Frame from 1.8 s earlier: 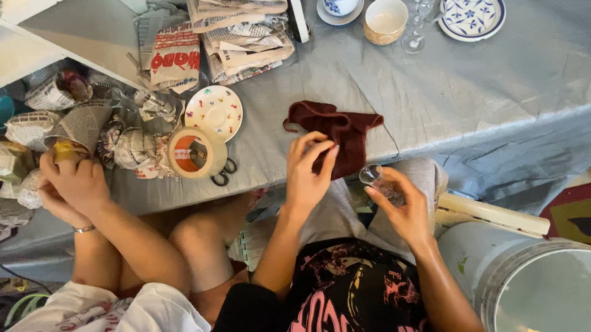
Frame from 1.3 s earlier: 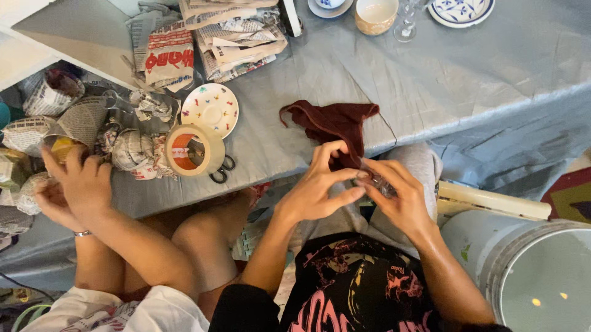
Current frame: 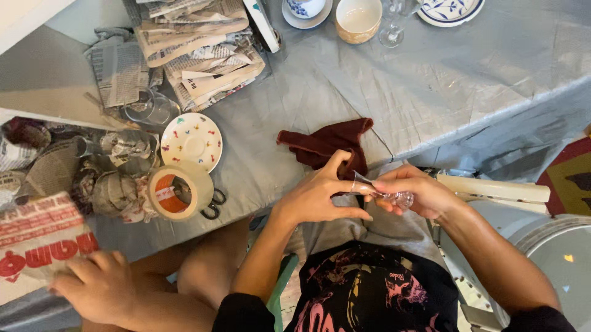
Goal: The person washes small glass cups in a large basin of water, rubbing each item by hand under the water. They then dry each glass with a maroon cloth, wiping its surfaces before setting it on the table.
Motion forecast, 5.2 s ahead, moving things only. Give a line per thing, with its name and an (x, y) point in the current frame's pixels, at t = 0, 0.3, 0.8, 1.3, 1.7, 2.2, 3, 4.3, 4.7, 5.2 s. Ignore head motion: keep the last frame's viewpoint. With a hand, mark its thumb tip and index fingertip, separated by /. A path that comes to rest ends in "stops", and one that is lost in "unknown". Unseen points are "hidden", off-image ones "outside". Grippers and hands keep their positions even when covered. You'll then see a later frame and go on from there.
maroon cloth: (331, 143) (333, 144) (327, 141) (330, 139) (330, 139) (339, 143) (314, 148) (337, 141) (352, 135) (353, 144)
small clear footed glass: (380, 191) (363, 185) (363, 167) (371, 149) (379, 155) (384, 166) (369, 145) (372, 163) (359, 134) (334, 146)
left hand: (362, 219)/(368, 190) (360, 217)/(364, 188) (357, 203)/(360, 173) (354, 162)/(356, 159) (359, 179)/(364, 165) (336, 144)/(358, 153) (295, 125)/(286, 122) (343, 163)/(338, 133) (348, 154)/(350, 131) (346, 146)/(336, 125)
right hand: (376, 186)/(368, 197) (368, 196)/(367, 172) (373, 171)/(367, 151) (370, 165)/(366, 130) (392, 167)/(378, 146) (393, 168)/(385, 155) (386, 157)/(377, 141) (380, 171)/(379, 153) (363, 151)/(371, 131) (357, 174)/(364, 137)

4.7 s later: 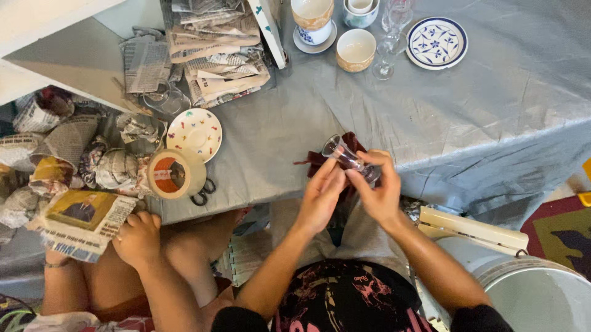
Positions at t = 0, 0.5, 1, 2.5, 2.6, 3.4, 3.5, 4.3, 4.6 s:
maroon cloth: (344, 159) (344, 167) (345, 171) (337, 189) (335, 193) (324, 187) (324, 190) (323, 192) (308, 179)
small clear footed glass: (350, 159) (326, 166) (323, 160) (354, 176) (357, 176) (344, 176) (341, 181) (350, 175) (349, 83)
left hand: (337, 174)/(343, 154) (336, 167)/(330, 147) (337, 164)/(323, 135) (337, 193)/(350, 164) (334, 192)/(345, 164) (317, 174)/(321, 158) (313, 171)/(321, 164) (329, 206)/(332, 189) (310, 178)/(296, 154)
right hand: (352, 174)/(361, 158) (345, 195)/(355, 162) (365, 169)/(366, 166) (356, 191)/(341, 166) (357, 187)/(348, 164) (352, 182)/(350, 163) (355, 182)/(347, 168) (355, 172)/(355, 166) (348, 91)/(363, 76)

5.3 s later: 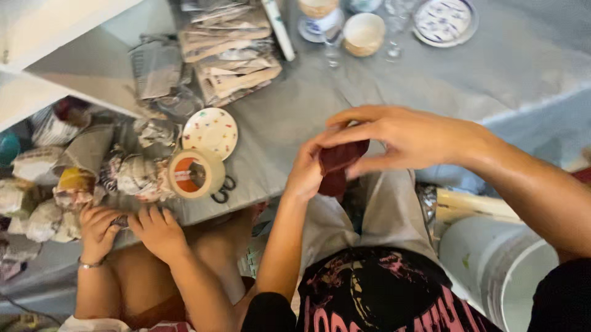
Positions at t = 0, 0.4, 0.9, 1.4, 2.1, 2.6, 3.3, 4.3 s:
maroon cloth: (340, 160) (480, 193) outside outside (580, 298) (562, 320) (554, 290) (572, 313)
left hand: (342, 151)/(347, 130) (477, 230)/(487, 184) outside outside (566, 298)/(575, 269) (550, 315)/outside (528, 268)/(563, 274) (564, 303)/(567, 300)
right hand: (358, 169)/(334, 130) (494, 192)/(502, 168) outside (543, 298)/(551, 285) (546, 309)/outside (534, 323)/(528, 304) (543, 298)/(565, 294) (547, 316)/(561, 316)

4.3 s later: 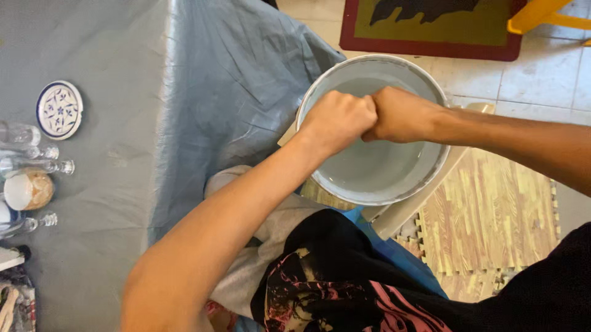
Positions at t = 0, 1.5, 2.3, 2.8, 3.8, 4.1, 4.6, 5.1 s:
maroon cloth: (369, 115) (374, 107) (357, 97) (355, 97) (360, 106) (358, 90) (373, 111) (154, 138)
left hand: (359, 116)/(358, 113) (343, 137)/(366, 121) (335, 108)/(339, 102) (351, 110)/(345, 105) (355, 120)/(352, 116) (345, 107)/(349, 89) (326, 97)/(322, 70) (147, 147)/(150, 131)
right hand: (365, 136)/(372, 124) (371, 146)/(380, 136) (368, 105)/(359, 89) (364, 96)/(361, 82) (371, 99)/(367, 89) (372, 91)/(368, 76) (376, 122)/(351, 99) (161, 171)/(121, 123)

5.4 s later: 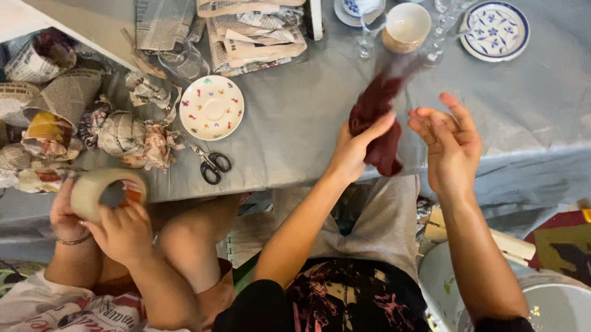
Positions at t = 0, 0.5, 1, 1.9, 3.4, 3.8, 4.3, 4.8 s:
maroon cloth: (380, 118) (370, 130) (405, 132) (391, 82) (372, 122) (354, 116) (341, 142) (341, 142)
left hand: (385, 123)/(388, 114) (362, 108)/(376, 103) (394, 171)/(410, 149) (326, 64)/(313, 44) (431, 178)/(437, 156) (341, 134)/(332, 122) (447, 206)/(438, 207) (482, 319)/outside
right hand: (435, 119)/(445, 92) (384, 167)/(401, 142) (451, 156)/(472, 69) (503, 43)/(500, 15) (444, 124)/(446, 99) (405, 82)/(413, 53) (511, 215)/(521, 202) outside

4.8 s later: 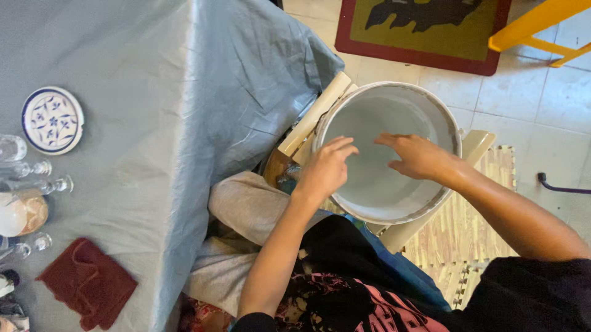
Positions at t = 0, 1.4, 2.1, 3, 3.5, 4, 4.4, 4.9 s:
left hand: (339, 162)/(356, 152) (348, 163)/(353, 160) (349, 159)/(354, 158) (349, 157)/(355, 155) (350, 154)/(355, 153) (351, 153)/(358, 147) (349, 149)/(359, 127) (362, 151)/(359, 135)
right hand: (391, 166)/(375, 140) (358, 158)/(354, 154) (354, 166)/(350, 165) (346, 156)/(345, 155) (353, 152)/(353, 150) (350, 154)/(347, 148) (361, 153)/(366, 141) (363, 151)/(366, 132)

